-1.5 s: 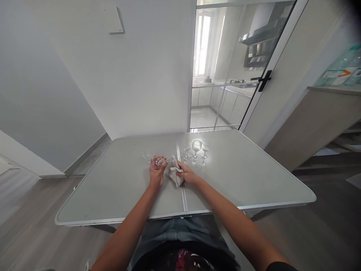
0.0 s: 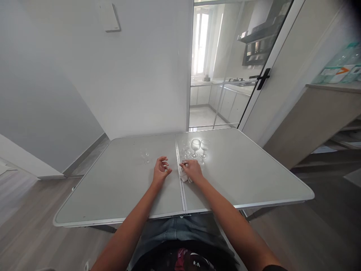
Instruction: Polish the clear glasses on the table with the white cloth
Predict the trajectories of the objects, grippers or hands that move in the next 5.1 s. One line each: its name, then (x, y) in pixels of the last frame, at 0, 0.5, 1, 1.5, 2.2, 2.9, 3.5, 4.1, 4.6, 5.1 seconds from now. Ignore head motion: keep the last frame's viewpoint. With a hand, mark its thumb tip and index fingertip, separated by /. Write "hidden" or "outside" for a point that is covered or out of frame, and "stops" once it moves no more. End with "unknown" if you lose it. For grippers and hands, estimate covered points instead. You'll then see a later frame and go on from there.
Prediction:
white cloth: (185, 176) (189, 173) (189, 172) (191, 169) (190, 185) (178, 168) (188, 168) (194, 183) (191, 163) (180, 164)
clear stemmed glass: (171, 164) (187, 155) (187, 154) (186, 153) (186, 153) (186, 153) hidden hidden hidden hidden
clear stemmed glass: (146, 156) (146, 156) (146, 156) (146, 156) (146, 158) (162, 163) (165, 164) (167, 164) (169, 168) (173, 169)
left hand: (172, 169)/(167, 158) (170, 165)/(168, 164) (152, 160)/(146, 162) (151, 159)/(140, 160) (150, 156)/(146, 155) (165, 165)/(161, 160) (170, 170)/(167, 163) (172, 171)/(170, 164) (174, 174)/(173, 167) (176, 178)/(175, 167)
right hand: (181, 165)/(181, 165) (190, 163)/(190, 162) (191, 162)/(190, 160) (193, 159)/(193, 160) (184, 175)/(185, 176) (183, 167)/(181, 165) (197, 162)/(191, 163) (203, 172)/(197, 166) (200, 154)/(196, 161) (184, 172)/(179, 161)

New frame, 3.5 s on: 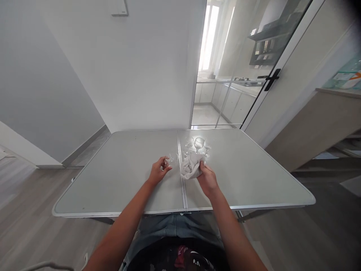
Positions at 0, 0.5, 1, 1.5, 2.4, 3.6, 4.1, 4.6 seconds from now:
white cloth: (191, 166) (198, 182) (195, 161) (183, 161) (182, 171) (190, 165) (189, 166) (187, 167)
clear stemmed glass: (169, 161) (171, 161) (173, 165) (177, 166) (177, 172) (179, 168) stops
left hand: (172, 167)/(169, 160) (173, 168)/(171, 161) (176, 172)/(175, 164) (178, 175)/(177, 164) (180, 179)/(180, 168) stops
right hand: (201, 161)/(194, 161) (208, 171)/(201, 165) (205, 153)/(200, 159) (187, 170)/(182, 159) (189, 175)/(181, 160) (192, 177)/(187, 160) (194, 174)/(188, 158) (193, 173)/(186, 160)

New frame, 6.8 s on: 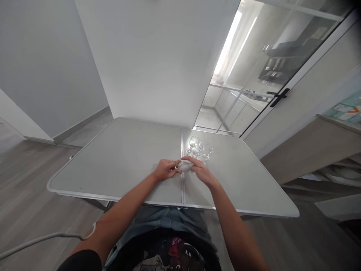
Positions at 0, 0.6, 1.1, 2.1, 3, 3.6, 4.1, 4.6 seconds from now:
white cloth: (186, 166) (192, 154) (178, 154) (183, 164) (181, 156) (179, 148) (176, 153) (180, 154)
clear stemmed glass: (183, 166) (180, 156) (171, 154) (178, 155) (177, 158) (174, 153) (174, 156) (178, 159)
left hand: (181, 172)/(181, 163) (177, 162)/(176, 156) (166, 152)/(172, 156) (175, 162)/(175, 161) (177, 164)/(175, 168) (169, 152)/(169, 160) (173, 165)/(168, 168) (176, 162)/(170, 168)
right hand: (193, 168)/(182, 160) (198, 159)/(202, 150) (185, 153)/(182, 152) (187, 151)/(178, 154) (190, 151)/(182, 156) (172, 159)/(169, 159) (177, 159)/(172, 156) (185, 153)/(181, 155)

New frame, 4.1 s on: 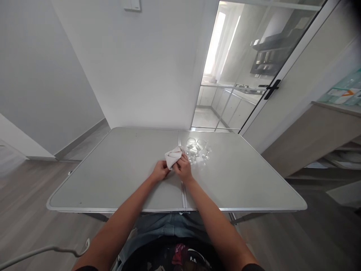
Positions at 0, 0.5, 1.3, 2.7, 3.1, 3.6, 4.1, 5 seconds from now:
white cloth: (173, 157) (178, 157) (178, 152) (168, 166) (166, 171) (169, 174) (170, 171) (173, 175)
clear stemmed glass: (172, 160) (176, 162) (171, 156) (170, 154) (167, 153) (166, 153) (163, 156) (162, 155)
left hand: (172, 169)/(168, 173) (174, 166)/(169, 173) (166, 156)/(169, 162) (168, 157)/(168, 162) (166, 156)/(166, 150) (165, 157)/(167, 149) (165, 159)/(164, 151) (164, 159)/(165, 151)
right hand: (174, 162)/(170, 161) (182, 156)/(178, 159) (176, 159)/(174, 161) (173, 159)/(170, 156) (168, 162)/(166, 156) (169, 163)/(168, 158) (170, 165)/(171, 166) (170, 163)/(169, 166)

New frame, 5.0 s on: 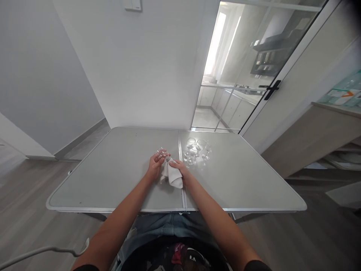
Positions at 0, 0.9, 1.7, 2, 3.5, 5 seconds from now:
white cloth: (173, 175) (173, 172) (172, 171) (169, 172) (172, 160) (173, 160)
left hand: (164, 159)/(165, 151) (165, 160)/(166, 152) (164, 158)/(162, 149) (165, 159)/(164, 150) (162, 156)/(156, 149) (163, 156)/(157, 149)
right hand: (170, 163)/(169, 166) (171, 161)/(169, 164) (169, 164)/(170, 162) (168, 163)/(170, 166) (173, 160)/(172, 155) (174, 159)/(172, 157)

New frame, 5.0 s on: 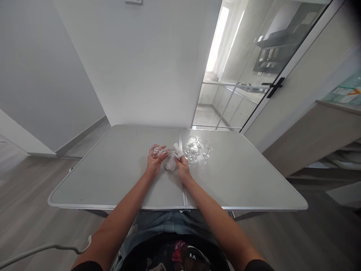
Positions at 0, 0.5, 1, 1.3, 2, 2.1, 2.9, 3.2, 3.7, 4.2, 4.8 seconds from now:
white cloth: (174, 158) (172, 160) (172, 160) (171, 160) (174, 174) (174, 174) (176, 175) (198, 181) (208, 174) (206, 171) (204, 176)
clear stemmed glass: (161, 152) (158, 151) (158, 151) (157, 151) (158, 153) (159, 154) (172, 158) (193, 157) (201, 154) (200, 153) (193, 154)
left hand: (164, 154)/(158, 147) (161, 153)/(156, 146) (161, 152)/(155, 146) (160, 152)/(155, 146) (158, 151)/(155, 145) (161, 152)/(157, 146) (172, 168)/(174, 152) (168, 158)/(172, 151) (168, 156)/(172, 156) (169, 157)/(173, 157) (174, 175)/(175, 179)
right hand: (175, 158)/(173, 155) (173, 159)/(171, 156) (174, 159)/(172, 156) (173, 160)/(171, 158) (176, 161)/(171, 163) (175, 159)/(171, 169) (171, 166)/(169, 166) (193, 165)/(192, 161) (204, 160)/(202, 161) (203, 157)/(202, 157) (186, 172)/(187, 175)

